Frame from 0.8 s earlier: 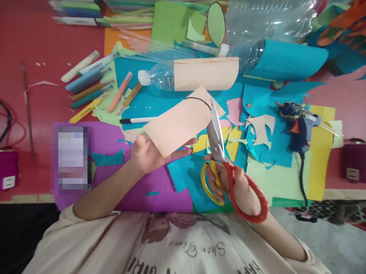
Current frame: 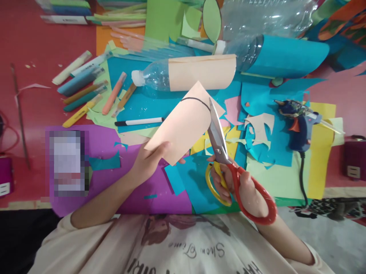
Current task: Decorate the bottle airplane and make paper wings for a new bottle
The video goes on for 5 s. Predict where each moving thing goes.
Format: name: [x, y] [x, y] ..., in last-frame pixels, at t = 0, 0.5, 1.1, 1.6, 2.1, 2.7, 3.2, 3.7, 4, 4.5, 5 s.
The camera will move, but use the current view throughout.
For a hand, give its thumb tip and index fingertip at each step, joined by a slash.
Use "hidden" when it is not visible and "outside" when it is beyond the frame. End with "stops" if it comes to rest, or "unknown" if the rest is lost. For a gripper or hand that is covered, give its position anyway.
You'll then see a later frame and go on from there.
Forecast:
peach paper cutout: [180, 130] [175, 131] [161, 129] [158, 129] [159, 132] [160, 135] [160, 133] [160, 133] [160, 132] [160, 130] [157, 141]
red and yellow scissors: [225, 163] [226, 165] [218, 167] [217, 171] [216, 168] [215, 165] [219, 166] [221, 167] [222, 168] [220, 169] [218, 170]
left hand: [175, 141]/[180, 140] [168, 143]/[174, 143] [155, 172]/[180, 150] [176, 133]/[178, 151] unknown
right hand: [247, 170]/[208, 165] [247, 174]/[210, 171] [234, 175]/[202, 170] [236, 182]/[198, 173] [250, 175]/[190, 170] [239, 173]/[199, 168] [247, 176]/[202, 167] [244, 176]/[204, 167] [243, 176]/[203, 167] [239, 181]/[204, 172] [245, 178]/[199, 175]

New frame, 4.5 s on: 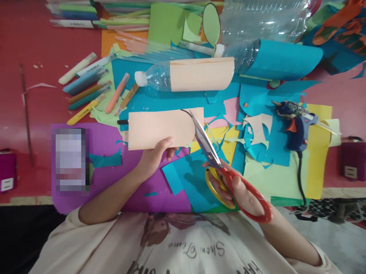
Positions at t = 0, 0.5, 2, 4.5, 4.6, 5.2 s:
peach paper cutout: [161, 129] [158, 139] [159, 130] [162, 130] stops
left hand: [173, 137]/[172, 154] [181, 142]/[172, 162] [178, 143]/[171, 158] [178, 148]/[166, 161] [178, 148]/[165, 159] [176, 146]/[166, 153]

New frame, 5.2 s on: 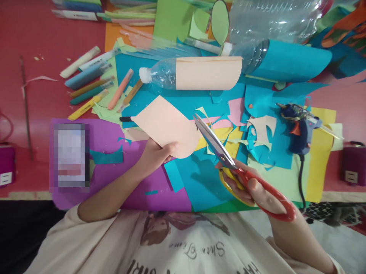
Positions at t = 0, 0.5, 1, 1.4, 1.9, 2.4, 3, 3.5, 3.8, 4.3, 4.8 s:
peach paper cutout: [167, 127] [161, 117] [182, 120] [193, 130] [193, 131] [198, 134] [203, 129] [194, 115] [190, 122] [187, 133] [187, 139]
red and yellow scissors: hidden [262, 139] [253, 136] [253, 136] [253, 136] [253, 136] [253, 136] [253, 136] [253, 136] [253, 136] [261, 140]
left hand: [180, 145]/[169, 152] [176, 135]/[173, 140] [187, 141]/[180, 136] [196, 148]/[189, 126] [194, 142]/[185, 123] [195, 146]/[186, 124] [186, 132]/[184, 116] [185, 132]/[187, 119] [186, 138]/[188, 123] [184, 144]/[186, 129] [184, 147]/[188, 129]

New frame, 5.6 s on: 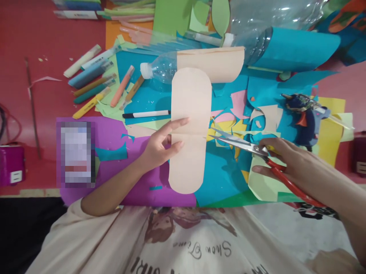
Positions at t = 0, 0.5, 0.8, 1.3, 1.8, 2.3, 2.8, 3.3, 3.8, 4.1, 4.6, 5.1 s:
peach paper cutout: [190, 132] [195, 131] [195, 131] [196, 132] [196, 132] [196, 131] [195, 133] [196, 136] [197, 135] [198, 130] [201, 131] [203, 133]
red and yellow scissors: [263, 154] [246, 151] [246, 151] [248, 152] [247, 152] [248, 152] [247, 152] [243, 154] [245, 153] [245, 153] [241, 154] [236, 155]
left hand: [185, 143]/[191, 121] [185, 147]/[194, 125] [185, 147]/[194, 126] [185, 147]/[197, 129] [184, 147]/[196, 128] [184, 147]/[196, 127] [185, 147]/[198, 128] [186, 149]/[200, 130] [183, 145]/[195, 126] [183, 146]/[195, 125] [184, 148]/[198, 127] [185, 150]/[200, 130]
right hand: [252, 166]/[255, 151] [236, 164]/[236, 149] [237, 164]/[235, 149] [238, 163]/[235, 149] [237, 162]/[233, 148] [240, 161]/[238, 147] [237, 164]/[236, 148] [235, 166]/[233, 152] [239, 163]/[235, 149] [238, 164]/[233, 149] [236, 167]/[231, 151] [227, 166]/[225, 150]

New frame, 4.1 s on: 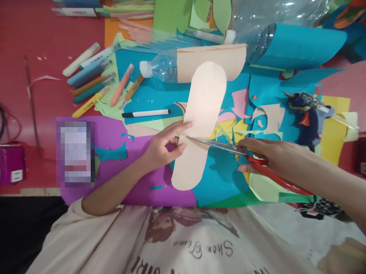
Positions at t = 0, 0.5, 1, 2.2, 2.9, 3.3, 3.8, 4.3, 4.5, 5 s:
peach paper cutout: [198, 129] [202, 131] [203, 132] [190, 123] [198, 122] [196, 119] [179, 119] [168, 116] [163, 114] [145, 83]
red and yellow scissors: [246, 153] [242, 154] [237, 154] [267, 126] stops
small blue paper sheet: [212, 174] [212, 174] [212, 174] [212, 174] [212, 174] [212, 174] [212, 174] [211, 174] [205, 172] [201, 152]
left hand: [183, 146]/[195, 125] [184, 148]/[198, 127] [185, 150]/[200, 130] [181, 133]/[184, 120] [182, 133]/[181, 122] [177, 131]/[184, 119] [149, 116]/[162, 116] [131, 107]/[147, 109] [123, 109]/[141, 108] [129, 108]/[122, 100]
right hand: [238, 164]/[234, 149] [236, 167]/[232, 151] [228, 165]/[225, 150] [265, 135]/[273, 119] [210, 125]/[209, 118] [210, 121]/[210, 125] [212, 148]/[209, 143] [214, 150]/[213, 152] [210, 145]/[208, 148] [215, 129]/[206, 130]

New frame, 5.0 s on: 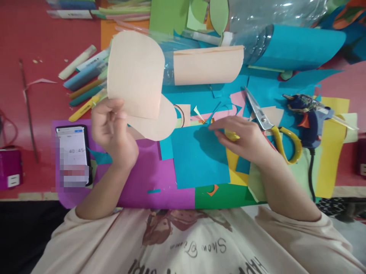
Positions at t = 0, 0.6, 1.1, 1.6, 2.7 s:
peach paper cutout: [139, 90] [160, 94] [203, 134] [194, 143] [250, 120]
small blue paper sheet: [198, 156] [190, 150] [210, 163] [210, 163] [157, 169]
left hand: [124, 113]/[118, 105] [143, 117]/[139, 110] [184, 147]/[191, 146] [179, 142]/[183, 141] [169, 174]/[175, 153]
right hand: [213, 132]/[204, 133] [206, 136]/[194, 136] [210, 131]/[211, 117] [200, 139]/[200, 124] [218, 127]/[207, 124]

